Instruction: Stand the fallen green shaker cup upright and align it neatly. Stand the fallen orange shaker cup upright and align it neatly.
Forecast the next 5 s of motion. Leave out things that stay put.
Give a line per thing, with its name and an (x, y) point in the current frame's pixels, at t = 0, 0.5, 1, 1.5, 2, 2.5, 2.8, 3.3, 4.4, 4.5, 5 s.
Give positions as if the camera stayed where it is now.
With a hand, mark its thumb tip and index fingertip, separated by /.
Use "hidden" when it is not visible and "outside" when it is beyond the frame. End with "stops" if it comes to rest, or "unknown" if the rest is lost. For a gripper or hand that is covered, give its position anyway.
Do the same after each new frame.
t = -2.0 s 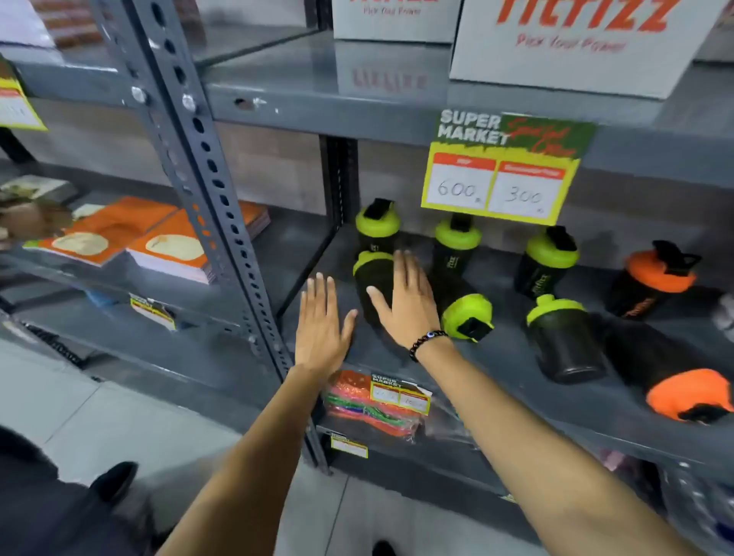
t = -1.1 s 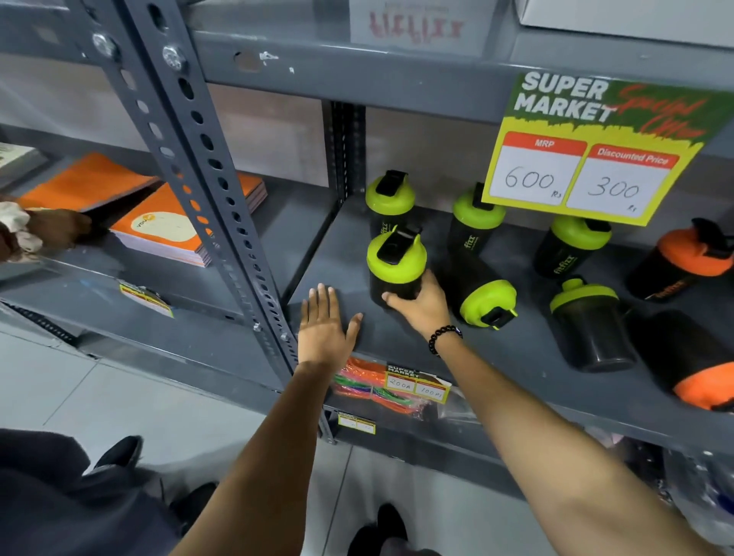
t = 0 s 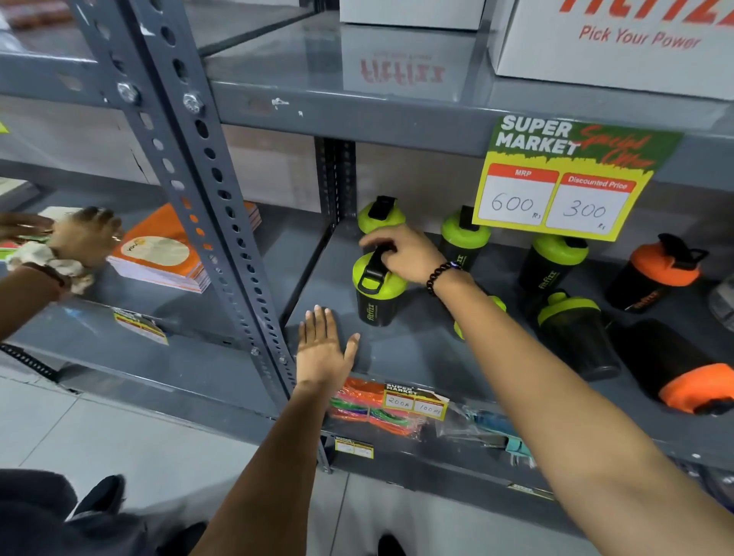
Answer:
left hand: (352, 333)/(325, 307) (353, 333)/(324, 307) (386, 359)/(355, 327) (396, 358)/(360, 328) (395, 359)/(360, 328) (396, 360)/(362, 329) (440, 384)/(413, 347) (519, 397)/(472, 356) (507, 394)/(471, 357) (507, 394)/(471, 356) (517, 395)/(479, 358)
right hand: (389, 257)/(363, 245) (358, 275)/(379, 240) (444, 306)/(488, 267) (471, 312)/(479, 271) (468, 273)/(484, 284) (477, 260)/(508, 280) (569, 306)/(609, 310) (575, 362)/(590, 363) (607, 307)/(594, 293) (611, 308)/(582, 296) (637, 322)/(589, 303)

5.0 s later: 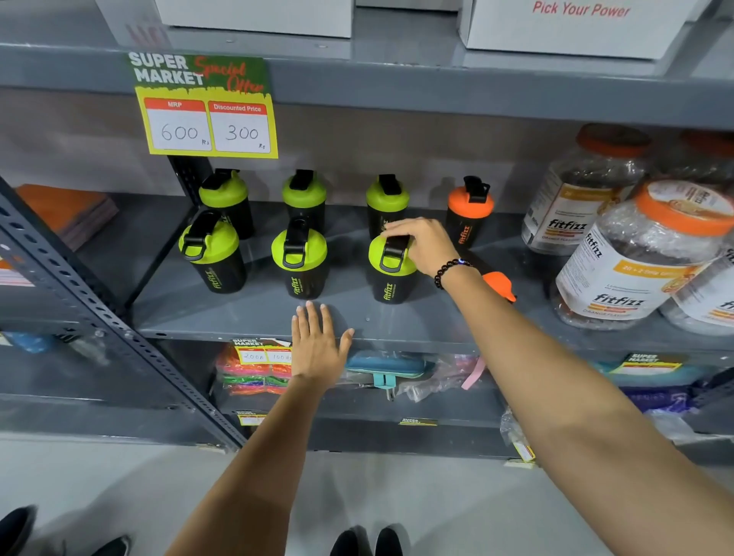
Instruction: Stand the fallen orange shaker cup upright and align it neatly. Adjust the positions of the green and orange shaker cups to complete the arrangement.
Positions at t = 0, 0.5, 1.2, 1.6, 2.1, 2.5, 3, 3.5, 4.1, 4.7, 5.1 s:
black shaker cup with orange lid: (492, 282) (471, 284) (475, 267) (473, 269) (474, 270) (474, 270) stops
left hand: (347, 328)/(318, 303) (386, 324)/(361, 297) (386, 324)/(361, 296) (386, 321)/(358, 295) (405, 305)/(372, 275) (403, 301)/(373, 281) (400, 303)/(369, 286) (404, 303)/(371, 285) (387, 317)/(353, 295) (249, 320)/(230, 307) (219, 295)/(179, 273)
right hand: (420, 246)/(387, 236) (468, 317)/(494, 267) (477, 231)/(499, 247) (490, 223)/(513, 247) (462, 303)/(493, 280) (458, 303)/(479, 280) (461, 307)/(482, 284) (462, 307)/(481, 286) (470, 312)/(498, 296) (345, 330)/(359, 319) (285, 298)/(323, 276)

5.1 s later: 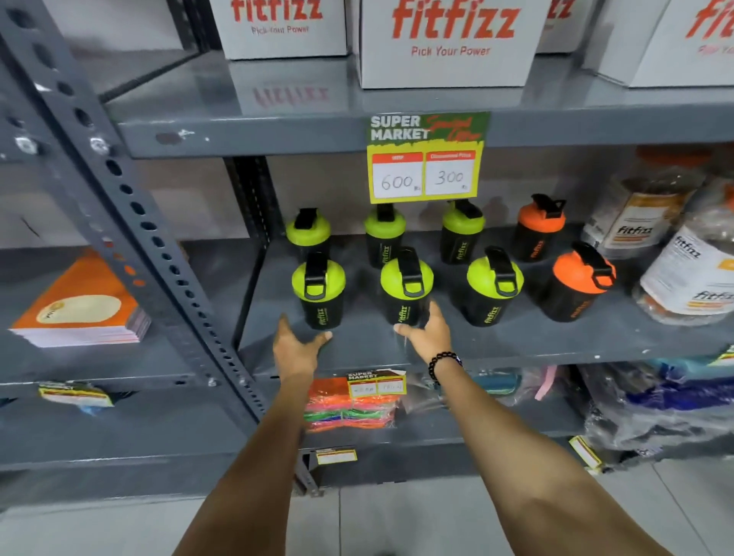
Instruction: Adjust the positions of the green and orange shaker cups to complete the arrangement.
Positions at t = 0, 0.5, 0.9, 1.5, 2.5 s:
left hand: (332, 331)/(284, 314) (334, 318)/(303, 304) (329, 321)/(299, 305) (330, 321)/(299, 306) (330, 332)/(285, 309)
right hand: (394, 327)/(422, 302) (387, 324)/(403, 304) stops

